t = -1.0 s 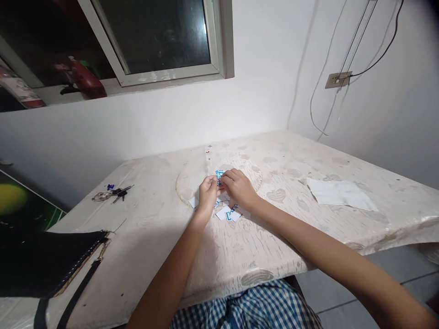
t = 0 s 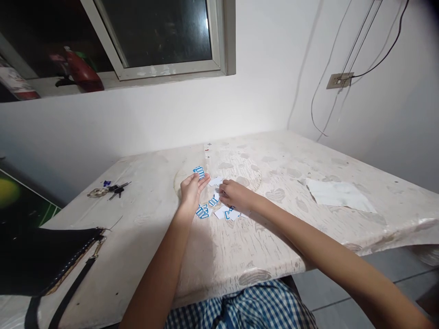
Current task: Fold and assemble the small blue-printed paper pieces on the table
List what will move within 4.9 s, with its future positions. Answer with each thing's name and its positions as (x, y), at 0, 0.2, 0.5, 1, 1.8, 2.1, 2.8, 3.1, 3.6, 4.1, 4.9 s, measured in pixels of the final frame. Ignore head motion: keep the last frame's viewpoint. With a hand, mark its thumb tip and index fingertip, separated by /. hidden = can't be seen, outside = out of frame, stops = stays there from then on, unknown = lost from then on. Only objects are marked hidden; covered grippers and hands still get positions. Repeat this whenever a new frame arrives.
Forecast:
stack of blue-printed paper pieces: (199, 173) (200, 173) (209, 176) (219, 181) (204, 174) (207, 174) (224, 183) (224, 183) (213, 175) (216, 177) (227, 182)
left hand: (199, 174)/(198, 174) (200, 175)/(200, 175) (210, 177)/(209, 178) (219, 183)/(219, 181) (207, 177)/(205, 176) (209, 178)/(207, 177) (224, 186)/(223, 184) (225, 186)/(224, 184) (216, 181)/(213, 178) (218, 181)/(216, 180) (228, 187)/(229, 184)
right hand: (221, 197)/(221, 197) (223, 194)/(219, 195) (225, 176)/(224, 178) (226, 181)/(218, 184) (225, 205)/(221, 193) (225, 199)/(226, 202) (224, 178)/(228, 179) (224, 177)/(228, 178) (249, 216)/(241, 206) (234, 223)/(233, 213) (231, 174)/(234, 178)

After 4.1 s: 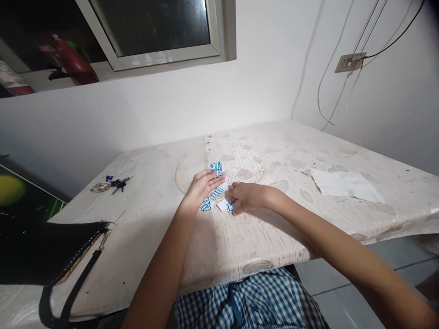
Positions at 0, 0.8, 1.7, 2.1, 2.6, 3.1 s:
stack of blue-printed paper pieces: (217, 169) (229, 175) (229, 173) (226, 173) (219, 169) (223, 173)
left hand: (219, 174)/(217, 173) (229, 179)/(230, 177) (231, 181)/(234, 173) (226, 177)/(228, 177) (220, 173)/(219, 174) (225, 177)/(226, 176)
right hand: (236, 215)/(235, 205) (232, 166)/(235, 170) (230, 168)/(233, 168) (232, 168)/(231, 161) (243, 212)/(236, 205) (230, 172)/(230, 174)

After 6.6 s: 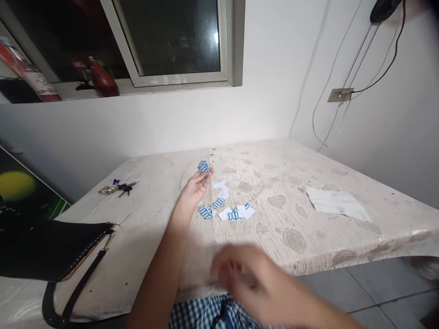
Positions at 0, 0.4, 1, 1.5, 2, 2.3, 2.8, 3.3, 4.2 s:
stack of blue-printed paper pieces: (204, 167) (193, 166) (204, 173) (221, 180) (221, 182) (223, 183) (221, 188) stops
small bunch of blue-printed paper pieces: (205, 212) (200, 210) (219, 185) (224, 187) (227, 186) (227, 187) hidden hidden hidden
left hand: (206, 176)/(204, 169) (194, 173)/(194, 165) (209, 180)/(207, 175) (222, 184)/(221, 183) (222, 186)/(224, 184) (223, 186)/(225, 185) (226, 188)/(227, 187) stops
right hand: (219, 258)/(208, 262) (205, 213)/(205, 208) (219, 183)/(219, 183) (223, 183)/(225, 184) (227, 179)/(223, 174) (228, 180)/(223, 178) (225, 187)/(218, 184) (226, 187)/(214, 175) (227, 187)/(221, 188)

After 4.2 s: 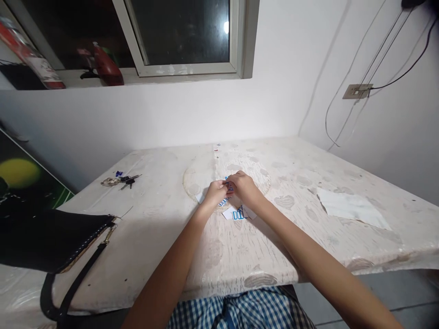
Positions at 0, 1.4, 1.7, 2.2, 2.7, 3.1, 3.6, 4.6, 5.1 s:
stack of blue-printed paper pieces: (228, 184) (227, 181) (226, 181) (231, 184) (234, 183) (236, 179) (232, 183) (220, 184) (215, 184)
left hand: (229, 185)/(235, 183) (227, 186)/(230, 182) (227, 182)/(229, 181) (232, 186)/(234, 184) (235, 188)/(240, 183) (235, 186)/(234, 183) (234, 186)/(231, 183) (224, 173)/(231, 184) (214, 169)/(219, 181)
right hand: (232, 185)/(226, 185) (234, 187)/(223, 188) (236, 188)/(221, 186) (234, 174)/(229, 166) (233, 177)/(226, 169) (233, 176)/(225, 168) (226, 171)/(220, 168) (226, 170)/(219, 167) (218, 193)/(211, 181)

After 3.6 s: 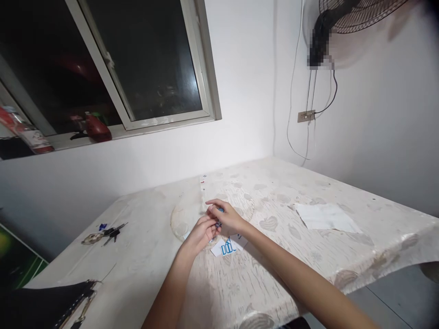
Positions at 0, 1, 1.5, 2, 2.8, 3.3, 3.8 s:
stack of blue-printed paper pieces: (218, 218) (207, 220) (202, 222) (205, 221) (212, 218) (209, 219) (209, 222)
left hand: (220, 220)/(217, 217) (210, 208)/(218, 218) (201, 206)/(206, 217) unknown
right hand: (210, 207)/(206, 204) (210, 207)/(204, 203) (206, 231)/(198, 220) (208, 230)/(207, 225) (215, 216)/(208, 209) (212, 228)/(202, 213) (211, 228)/(207, 222)

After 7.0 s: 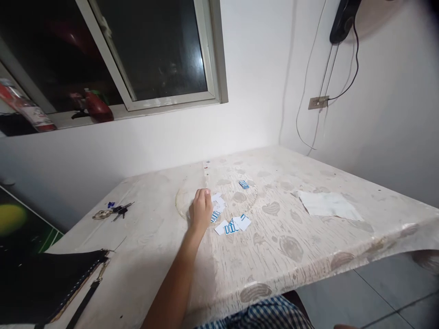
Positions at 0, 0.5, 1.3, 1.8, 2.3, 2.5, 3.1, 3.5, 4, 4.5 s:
white-backed blue-printed paper piece: hidden hidden hidden (195, 217) (201, 209) (202, 201) (214, 195) (218, 194) (216, 201) (216, 202)
white-backed blue-printed paper piece: (217, 200) (212, 200) (214, 202) (220, 202) (221, 198) (219, 198) (219, 195) (222, 192) (221, 198) (220, 200)
left hand: (206, 192)/(211, 193) (196, 196)/(199, 195) (200, 217)/(196, 209) (191, 216)/(195, 206) (203, 204)/(202, 195) (203, 196)/(201, 189) (216, 198)/(211, 192) (218, 195)/(214, 194) (218, 195)/(213, 205) (217, 195)/(217, 202)

